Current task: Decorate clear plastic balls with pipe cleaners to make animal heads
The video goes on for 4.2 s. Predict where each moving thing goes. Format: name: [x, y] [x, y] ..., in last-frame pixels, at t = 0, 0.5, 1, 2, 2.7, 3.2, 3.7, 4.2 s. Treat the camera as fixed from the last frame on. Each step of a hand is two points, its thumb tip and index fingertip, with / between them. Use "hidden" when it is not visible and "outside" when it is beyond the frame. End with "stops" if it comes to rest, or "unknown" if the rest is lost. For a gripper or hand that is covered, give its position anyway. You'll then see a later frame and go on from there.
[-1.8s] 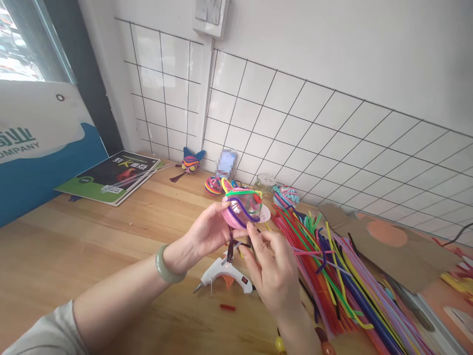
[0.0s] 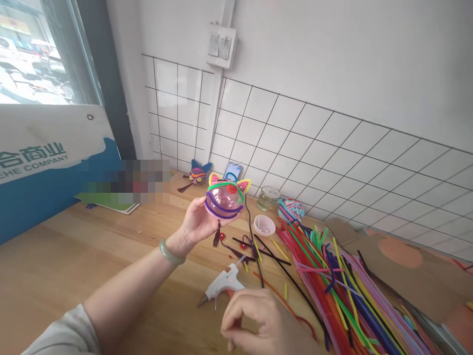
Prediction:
clear plastic ball animal head with pink and yellow ears: [225, 200] [226, 204] [230, 209] [238, 220] [244, 222] [252, 226] stops
right hand: [229, 324]/[229, 340] [231, 294]/[221, 299] [245, 271]/[244, 242] [245, 262]/[259, 230] [250, 261]/[268, 229] [244, 268]/[261, 233] [240, 267]/[257, 232] [243, 266]/[262, 230]

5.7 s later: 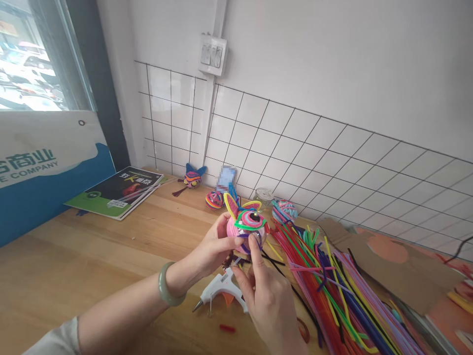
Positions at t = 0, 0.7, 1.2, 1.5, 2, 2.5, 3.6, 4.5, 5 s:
clear plastic ball animal head with pink and yellow ears: [245, 230] [246, 231] [246, 233] [233, 228] [234, 216] [238, 222] [258, 233] [250, 231] [233, 209]
left hand: [245, 241]/[243, 218] [243, 234]/[246, 218] [236, 231]/[245, 221] [218, 217]/[239, 220] [220, 207]/[245, 210] [222, 211]/[245, 219] [239, 228]/[253, 225] [256, 255]/[258, 221] [239, 229]/[240, 205]
right hand: [237, 266]/[256, 235] [236, 266]/[254, 235] [231, 274]/[245, 236] [235, 277]/[253, 237] [235, 271]/[246, 234] [238, 268]/[253, 232] [256, 257]/[272, 232] [249, 254]/[267, 227] [279, 247]/[283, 231]

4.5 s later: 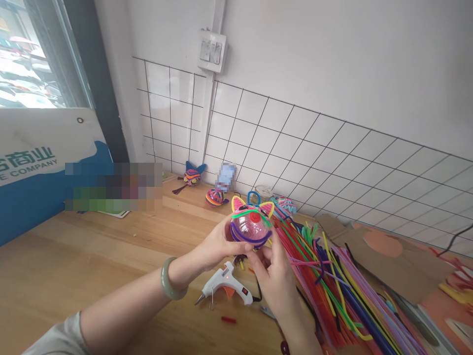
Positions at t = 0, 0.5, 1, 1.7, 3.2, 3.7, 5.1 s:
clear plastic ball animal head with pink and yellow ears: [251, 226] [233, 205] [218, 189] [227, 195] [243, 215] [249, 224] [257, 237]
orange pipe cleaner: hidden [272, 286] [272, 286] [272, 286] [286, 243] [261, 258] [269, 265]
left hand: [256, 248]/[258, 216] [239, 224]/[240, 201] [226, 203]/[225, 189] [232, 211]/[233, 196] [247, 229]/[251, 211] [255, 240]/[257, 218] [246, 243]/[259, 230]
right hand: [249, 248]/[266, 223] [278, 241]/[282, 226] unknown

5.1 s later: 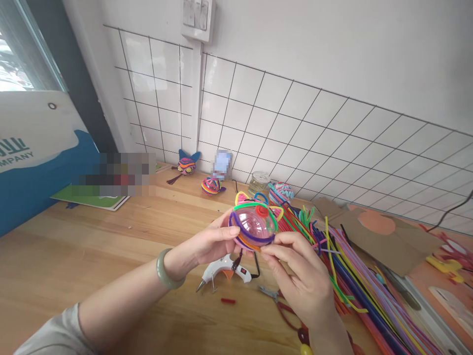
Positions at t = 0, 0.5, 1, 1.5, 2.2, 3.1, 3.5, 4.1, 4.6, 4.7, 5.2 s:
clear plastic ball animal head with pink and yellow ears: [253, 225] [253, 225] [255, 233] [257, 237] [257, 245] [255, 239] [255, 238] [254, 233] [254, 232] [254, 232] [255, 228]
orange pipe cleaner: [266, 251] [266, 252] [268, 255] [269, 263] [267, 271] [273, 267] [273, 265] [273, 263] [272, 261] stops
left hand: [242, 231]/[256, 217] [241, 229]/[256, 214] [246, 233]/[262, 222] [248, 235]/[260, 229] [252, 242]/[265, 238] [246, 259]/[258, 218] [245, 258]/[256, 217] [244, 245]/[261, 223] [243, 237]/[260, 219] [243, 234]/[263, 220] [248, 238]/[262, 217]
right hand: [269, 251]/[262, 253] [272, 253]/[256, 251] [284, 261]/[262, 254] [282, 271]/[262, 262] [281, 279]/[264, 271] [281, 274]/[267, 273] [278, 269]/[266, 268] [280, 270]/[262, 266] [276, 266]/[259, 260] [275, 264]/[258, 257] [275, 262]/[258, 252]

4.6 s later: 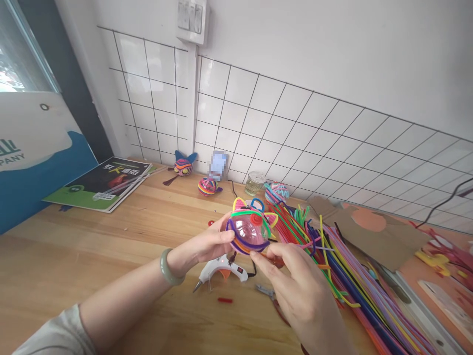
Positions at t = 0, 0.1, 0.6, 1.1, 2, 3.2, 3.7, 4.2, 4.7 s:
orange pipe cleaner: [266, 258] [265, 258] [267, 257] [265, 256] [265, 254] [275, 255] [279, 249] [274, 238] [271, 239]
left hand: [238, 235]/[255, 218] [238, 233]/[257, 219] [243, 236]/[257, 216] [244, 235]/[254, 217] [244, 235]/[254, 218] [242, 241]/[251, 213] [243, 249]/[257, 216] [249, 252]/[254, 217] [248, 249]/[252, 216]
right hand: [270, 263]/[254, 257] [269, 260]/[253, 254] [269, 259]/[252, 249] [273, 262]/[250, 249] [271, 262]/[251, 254] [280, 255]/[275, 264] [275, 247]/[270, 255] [277, 242]/[270, 245] [272, 244]/[267, 242]

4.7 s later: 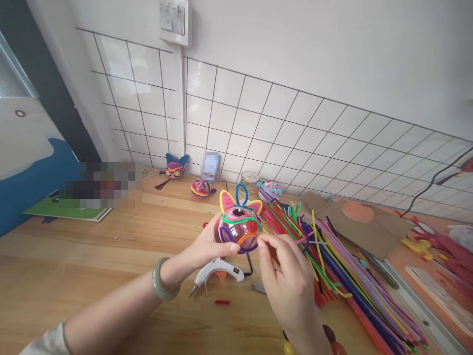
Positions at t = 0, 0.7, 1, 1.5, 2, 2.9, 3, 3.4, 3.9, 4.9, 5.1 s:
orange pipe cleaner: [262, 239] [260, 244] [259, 250] [263, 248] [261, 246] [254, 271] [255, 268] [251, 262] [245, 254] stops
left hand: [240, 249]/[244, 216] [241, 253]/[240, 219] [238, 253]/[240, 217] [239, 255]/[246, 219] [241, 251]/[246, 220] [244, 250]/[243, 220] [243, 248]/[243, 219] [237, 241]/[240, 219] [239, 231]/[246, 220] [236, 238]/[240, 215] [235, 241]/[238, 213]
right hand: [264, 243]/[258, 241] [262, 246]/[260, 248] [260, 247]/[258, 244] [267, 248]/[259, 241] [263, 248]/[260, 243] [257, 246]/[254, 249] [257, 245]/[254, 246] [259, 250]/[250, 234] [252, 249]/[243, 225] [251, 253]/[246, 227] [251, 256]/[246, 230]

